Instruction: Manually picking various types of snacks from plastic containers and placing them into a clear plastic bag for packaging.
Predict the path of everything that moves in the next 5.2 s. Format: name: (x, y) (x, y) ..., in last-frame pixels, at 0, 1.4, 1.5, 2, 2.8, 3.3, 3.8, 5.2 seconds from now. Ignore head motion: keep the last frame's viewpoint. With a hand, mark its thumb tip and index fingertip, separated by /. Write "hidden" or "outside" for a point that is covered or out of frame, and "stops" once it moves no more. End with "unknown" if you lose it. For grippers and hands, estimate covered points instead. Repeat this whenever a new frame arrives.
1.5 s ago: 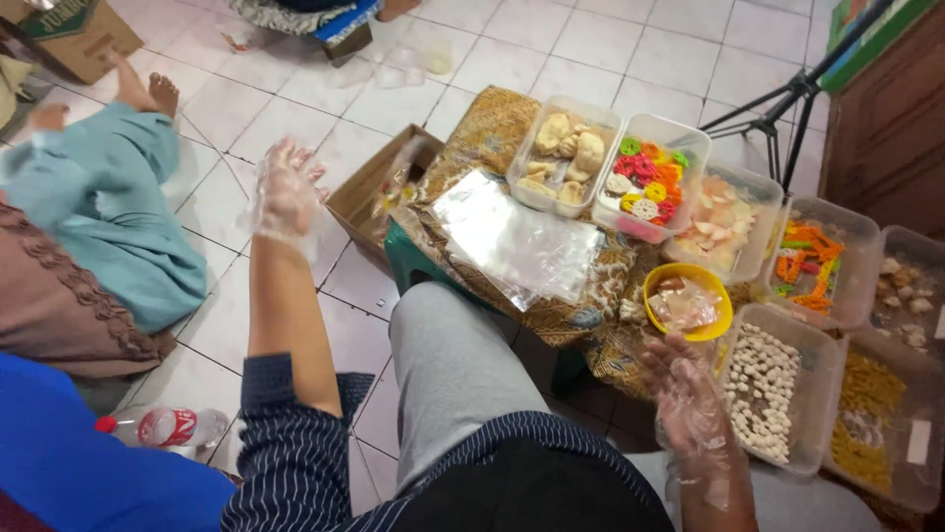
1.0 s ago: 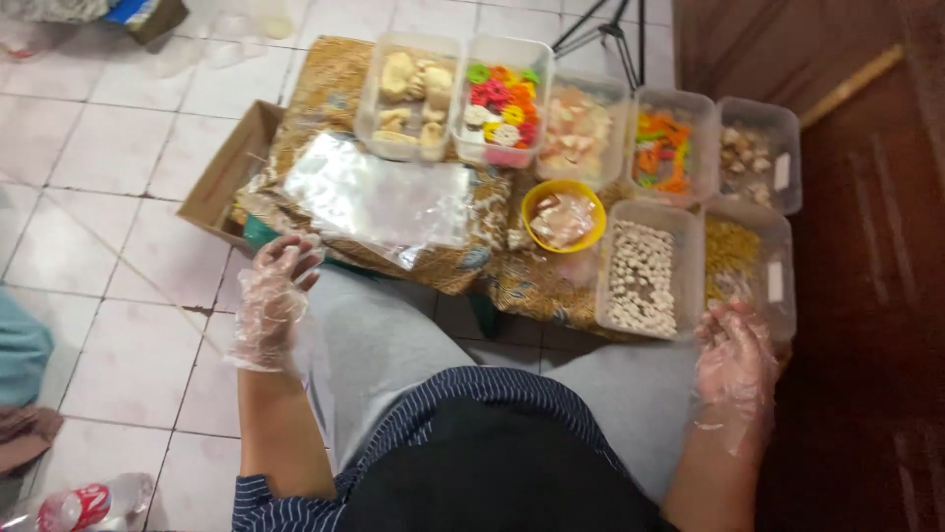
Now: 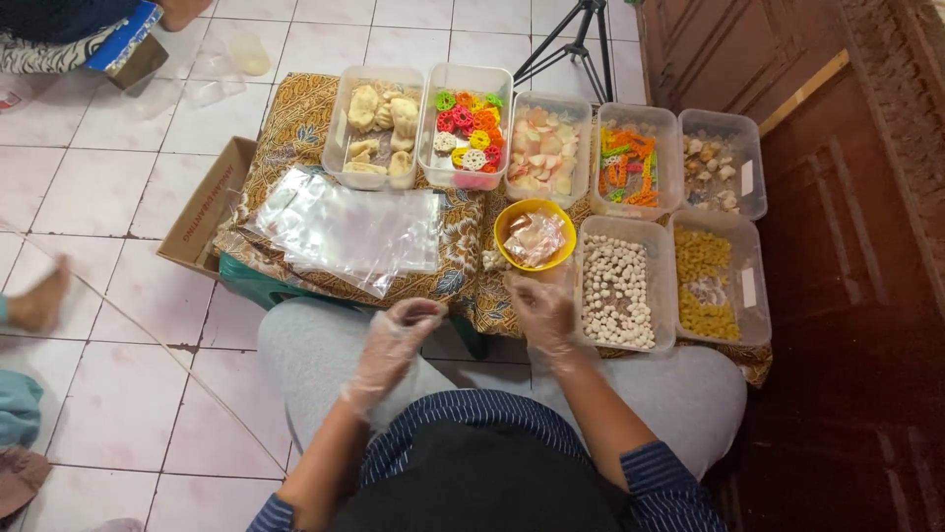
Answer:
small clear plastic bag: (512, 287) (498, 334) (498, 334) (493, 331) (503, 326) (503, 354) (501, 350) (533, 313)
left hand: (441, 320)/(444, 305) (519, 330)/(519, 329) (509, 335)/(515, 324) (495, 331)/(489, 324) (518, 343)/(500, 319) (513, 360)/(515, 358) (515, 355)/(499, 355) (550, 323)/(545, 297)
right hand: (509, 295)/(514, 287) (493, 345)/(504, 325) (493, 344)/(505, 326) (494, 330)/(506, 319) (506, 332)/(515, 315) (503, 360)/(492, 355) (517, 353)/(510, 344) (679, 290)/(701, 274)

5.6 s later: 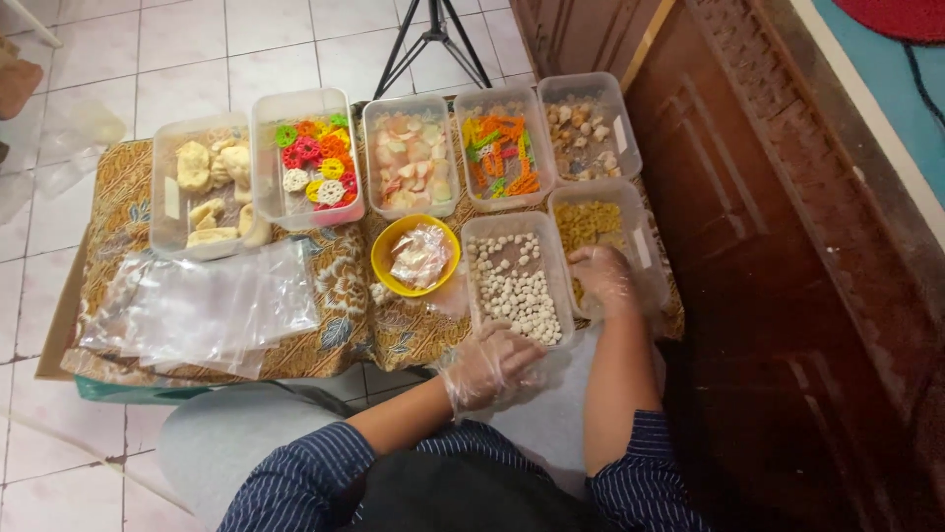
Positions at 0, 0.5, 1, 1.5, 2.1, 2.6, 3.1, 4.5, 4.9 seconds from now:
small clear plastic bag: (524, 362) (525, 308) (532, 257) (526, 267) stops
left hand: (536, 377)/(548, 351) (541, 325)/(542, 292) (546, 269)/(542, 238) (547, 272)/(534, 249) (539, 278)/(534, 247) (535, 284)/(533, 259) stops
right hand: (576, 269)/(571, 259) (580, 242)/(586, 224) (537, 243)/(547, 228) (569, 247)/(582, 226) (577, 237)/(584, 221) (583, 223)/(592, 207) (573, 250)/(573, 240) (585, 240)/(597, 232) (570, 249)/(574, 245)

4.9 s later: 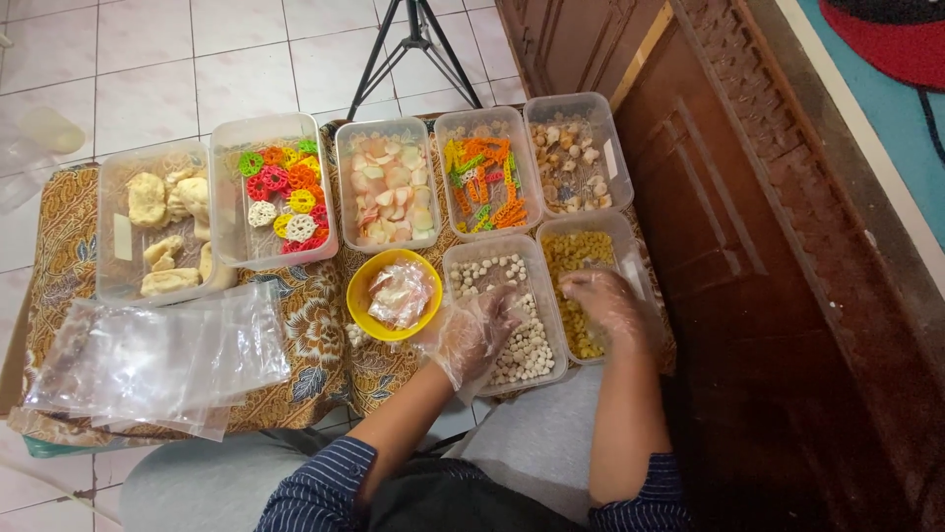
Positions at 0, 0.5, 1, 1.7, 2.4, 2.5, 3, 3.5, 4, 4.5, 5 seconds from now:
right hand: (554, 291)/(558, 283) (569, 274)/(576, 267) (511, 303)/(524, 298) (557, 304)/(563, 283) (528, 304)/(533, 286) (534, 300)/(536, 279) (560, 313)/(563, 297) (528, 302)/(532, 289) (567, 295)/(588, 284) (574, 293)/(567, 280) (518, 303)/(518, 296)

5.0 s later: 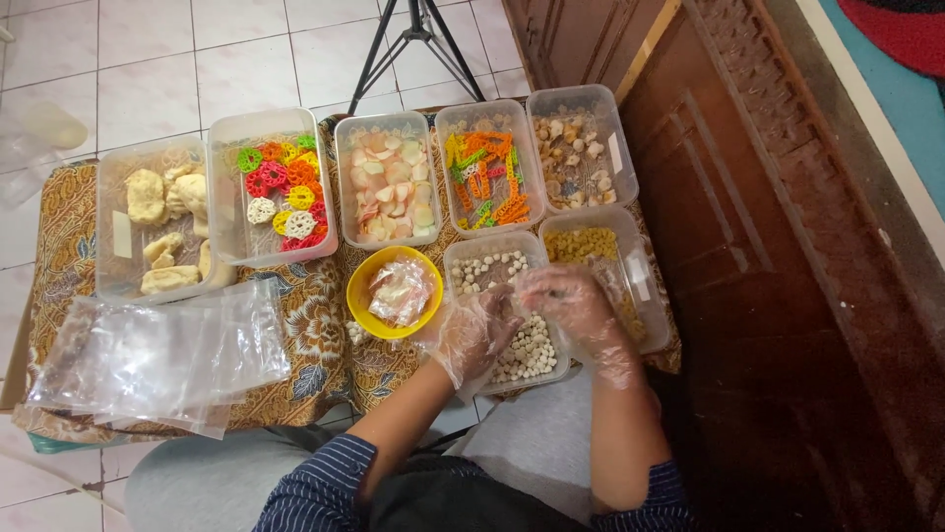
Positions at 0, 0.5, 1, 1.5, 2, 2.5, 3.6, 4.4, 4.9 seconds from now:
pinch of yellow macaroni snacks: hidden hidden hidden hidden hidden (523, 303) (547, 285) (517, 300) hidden
left hand: (517, 317)/(512, 291) (506, 322)/(509, 311) (525, 328)/(514, 298) stops
right hand: (520, 300)/(520, 293) (569, 316)/(561, 298) (531, 296)/(539, 281) (577, 280)/(590, 268) (567, 298)/(565, 287) (527, 308)/(523, 289) (541, 291)/(542, 285) (521, 309)/(521, 298) (574, 298)/(584, 277)

